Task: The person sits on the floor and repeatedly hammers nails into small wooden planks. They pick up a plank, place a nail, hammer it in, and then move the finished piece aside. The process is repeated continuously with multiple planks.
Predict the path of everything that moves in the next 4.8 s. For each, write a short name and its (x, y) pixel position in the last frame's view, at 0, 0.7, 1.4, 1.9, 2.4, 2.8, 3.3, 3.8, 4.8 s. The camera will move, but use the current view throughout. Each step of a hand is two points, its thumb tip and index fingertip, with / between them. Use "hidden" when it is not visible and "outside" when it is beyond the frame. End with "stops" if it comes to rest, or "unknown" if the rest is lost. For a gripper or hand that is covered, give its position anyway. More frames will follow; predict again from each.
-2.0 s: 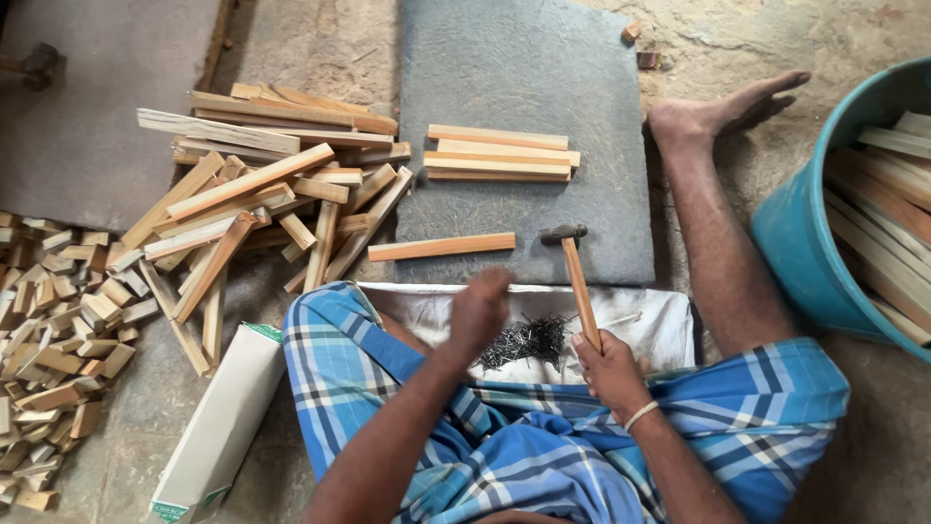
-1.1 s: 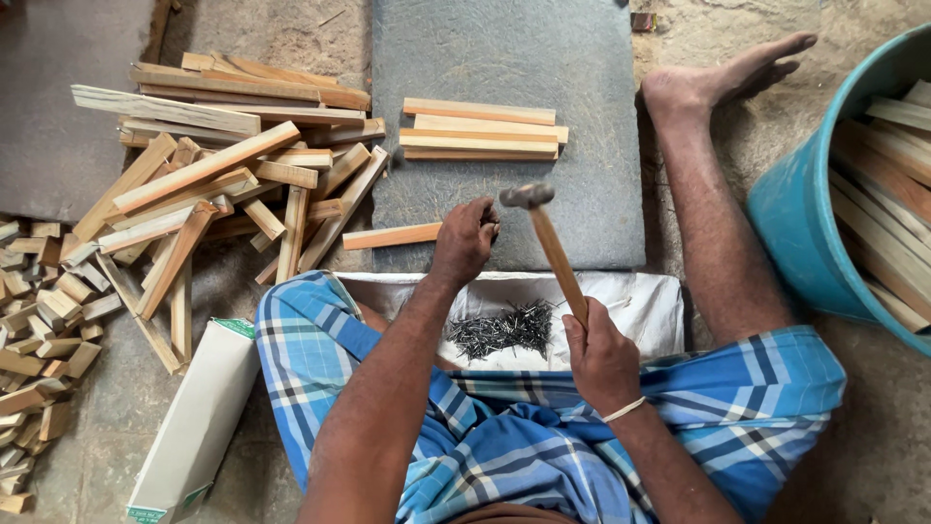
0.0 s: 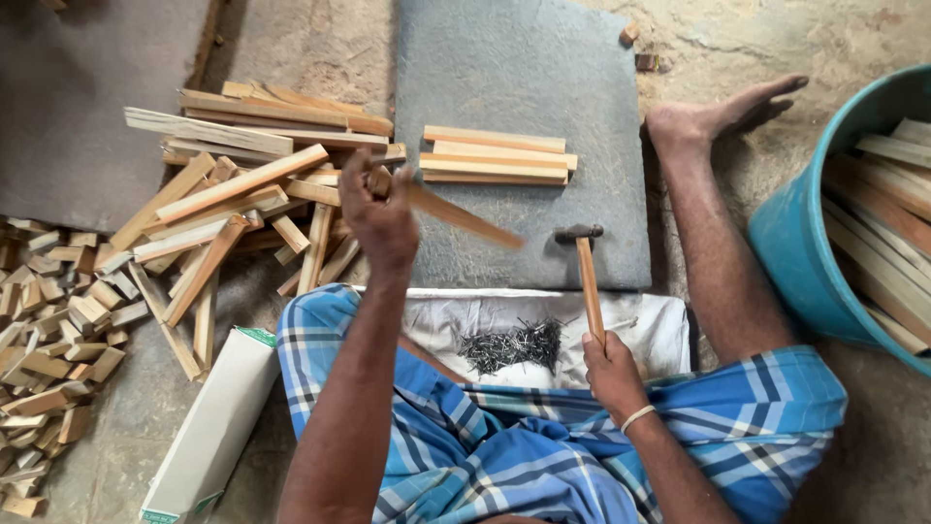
hammer with wooden handle: (589, 288) (568, 286) (573, 292) (560, 286) (554, 296) (618, 292) (605, 298) (609, 297) (582, 298)
orange-toned wooden plank: (451, 213) (436, 248) (436, 248) (432, 247) (431, 250) (388, 230) (158, 158) stops
pale plank with orange stripe: (493, 166) (493, 166) (493, 166) (493, 166) (493, 166) (493, 166) (499, 166) (486, 242) (446, 240)
left hand: (410, 179)/(394, 173) (530, 342)/(536, 333) (501, 238)/(505, 220) (509, 245)/(506, 220) (479, 245)/(487, 205) (440, 230)/(455, 209) (480, 184)/(475, 150) (459, 241)/(459, 241) (527, 339)/(533, 329)
right hand: (585, 336)/(586, 352) (569, 335)/(570, 349) (575, 330)/(563, 340) (571, 334)/(588, 323) (572, 336)/(585, 331) (605, 340)/(601, 350) (587, 332)/(585, 343) (588, 330)/(588, 342) (572, 338)/(571, 343)

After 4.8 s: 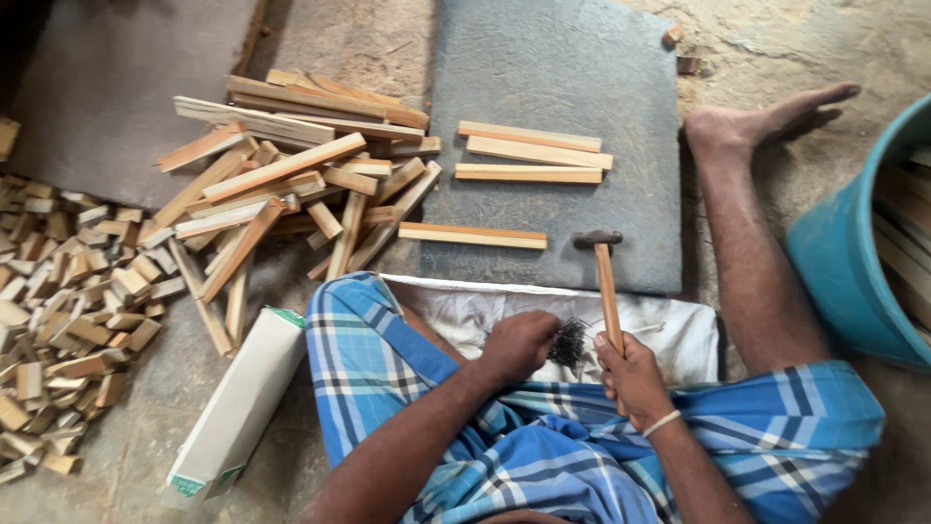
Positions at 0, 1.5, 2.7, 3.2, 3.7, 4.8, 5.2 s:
hammer with wooden handle: (608, 301) (654, 325) (584, 299) (600, 299) (598, 300) (580, 296) (636, 302)
pale plank with orange stripe: (473, 236) (467, 234) (465, 248) (465, 248) (465, 248) (461, 248) (428, 240)
left hand: (549, 340)/(556, 330) (523, 232)/(523, 202) (545, 342)/(549, 335) (533, 310)/(542, 304) (525, 249)/(530, 234) (511, 241)/(522, 206) (479, 243)/(506, 223)
right hand: (596, 342)/(594, 346) (621, 352)/(636, 343) (583, 343)/(583, 357) (588, 344)/(588, 349) (590, 342)/(589, 356) (600, 343)/(615, 338) (624, 350)/(622, 365)

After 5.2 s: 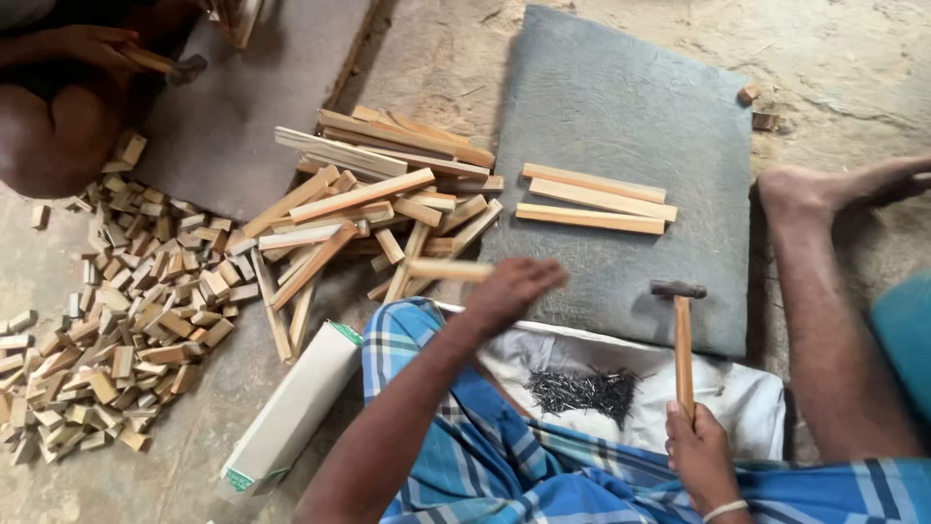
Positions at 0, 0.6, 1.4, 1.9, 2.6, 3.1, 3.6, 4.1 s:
hammer with wooden handle: (684, 357) (677, 367) (664, 366) (662, 356) (656, 355) (638, 341) (636, 334) (672, 363)
pale plank with orange stripe: (477, 272) (302, 145) stops
pale plank with orange stripe: (589, 218) (597, 221) (529, 280) (529, 280) (513, 278) (507, 280) (513, 278) (545, 285)
left hand: (526, 280)/(555, 262) (564, 233)/(560, 214) (563, 360)/(574, 349) (598, 379)/(599, 362) (577, 280)/(583, 261) (576, 281)/(579, 263) (570, 284)/(573, 253) (495, 253)/(471, 243)
right hand: (668, 405)/(664, 421) (653, 405)/(652, 414) (653, 398)/(647, 412) (648, 397)/(643, 405) (642, 393)/(640, 405) (642, 393)/(661, 389) (643, 391)/(657, 384) (657, 400)/(655, 416)

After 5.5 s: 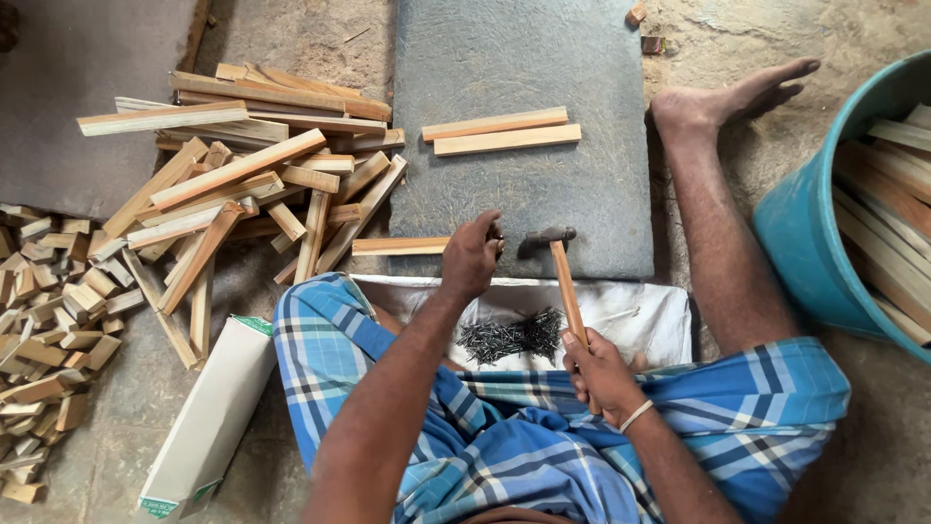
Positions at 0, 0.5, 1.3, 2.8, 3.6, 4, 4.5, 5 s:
hammer with wooden handle: (569, 297) (551, 288) (563, 278) (599, 297) (600, 295) (573, 296) (580, 293) (584, 292)
pale plank with orange stripe: (425, 246) (424, 245) (422, 245) (149, 159) stops
pale wooden plank: (506, 140) (506, 140) (506, 140) (514, 136) (462, 228) (444, 237) stops
left hand: (497, 239)/(497, 215) (497, 242)/(492, 214) (497, 240)/(490, 218) (491, 175)/(480, 138) (438, 250)/(443, 242) (535, 349)/(542, 341) (508, 275)/(505, 256) (516, 312)/(520, 284)
right hand: (567, 336)/(563, 349) (565, 335)/(580, 321) (570, 332)/(584, 324) (581, 334)/(580, 345) (589, 326)/(587, 344) (569, 331)/(567, 343) stops

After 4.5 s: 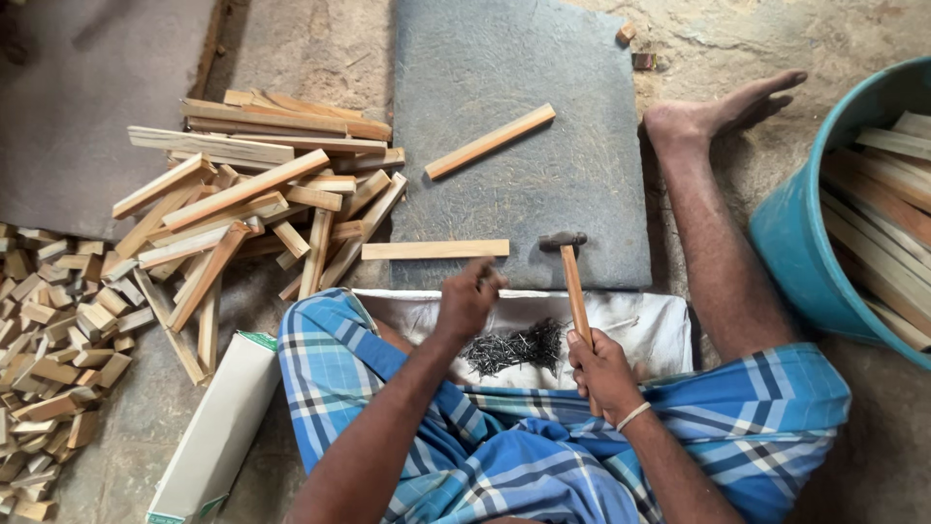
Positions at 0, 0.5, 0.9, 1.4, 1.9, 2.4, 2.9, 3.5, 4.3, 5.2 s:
hammer with wooden handle: (576, 301) (580, 301) (575, 298) (574, 283) (629, 309) (589, 292) (590, 299) (556, 312) (553, 305) (574, 294)
pale wooden plank: (435, 249) (435, 249) (435, 249) (432, 246) (429, 248) (437, 223) (433, 257) (428, 260) (428, 260) (419, 259)
left hand: (506, 285)/(502, 267) (514, 322)/(517, 294) (494, 241)/(498, 223) (500, 242)/(501, 226) (487, 243)/(486, 211) (481, 198)/(478, 192) (396, 251)/(381, 249) (524, 349)/(526, 341) (526, 341)/(522, 332) (488, 249)/(488, 237)
right hand: (571, 334)/(570, 351) (570, 336)/(570, 349) (573, 337)/(563, 335) (576, 335)/(586, 327) (594, 344)/(602, 332) (583, 338)/(584, 346) (575, 338)/(577, 346) (556, 358)/(558, 369) (557, 352)/(554, 352) (573, 340)/(576, 343)

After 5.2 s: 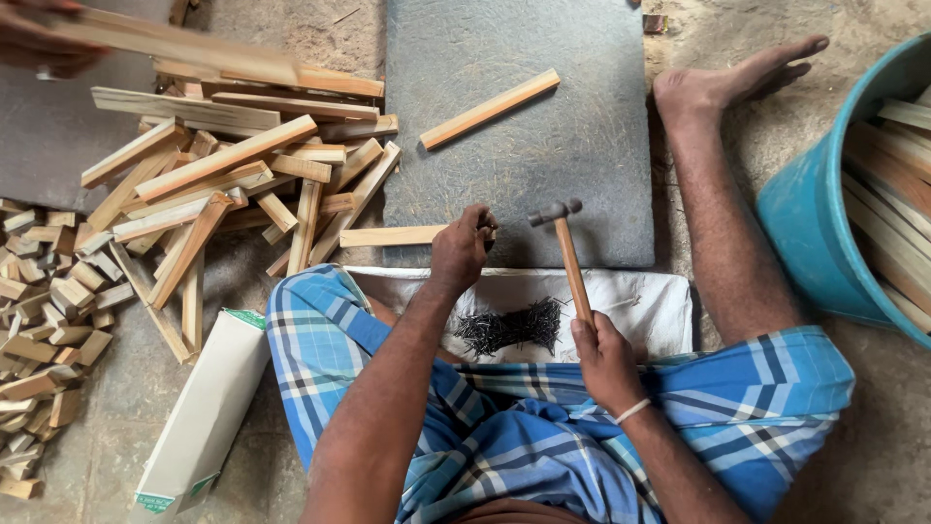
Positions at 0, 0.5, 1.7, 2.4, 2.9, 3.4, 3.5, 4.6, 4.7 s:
hammer with wooden handle: (575, 274) (572, 268) (600, 308) (597, 323) (571, 292) (570, 286) (567, 286) (565, 268) (601, 271)
pale wooden plank: (413, 236) (411, 234) (92, 178) stops
orange-toned wooden plank: (489, 109) (489, 109) (486, 113) (451, 251) (409, 254) (409, 254) (409, 254) (402, 233) (401, 233)
left hand: (485, 226)/(486, 212) (480, 228)/(478, 204) (452, 163)/(444, 139) (406, 232)/(408, 239) (523, 339)/(531, 328) (485, 278)/(498, 260) (468, 248)/(475, 236) (486, 229)/(485, 201) (479, 229)/(480, 194)
right hand: (573, 321)/(575, 324) (579, 328)/(593, 313) (618, 351)/(629, 330) (587, 413)/(604, 361) (570, 350)/(584, 307) (565, 332)/(568, 314) (565, 332)/(564, 324) (576, 323)/(587, 311) (596, 333)/(608, 312)

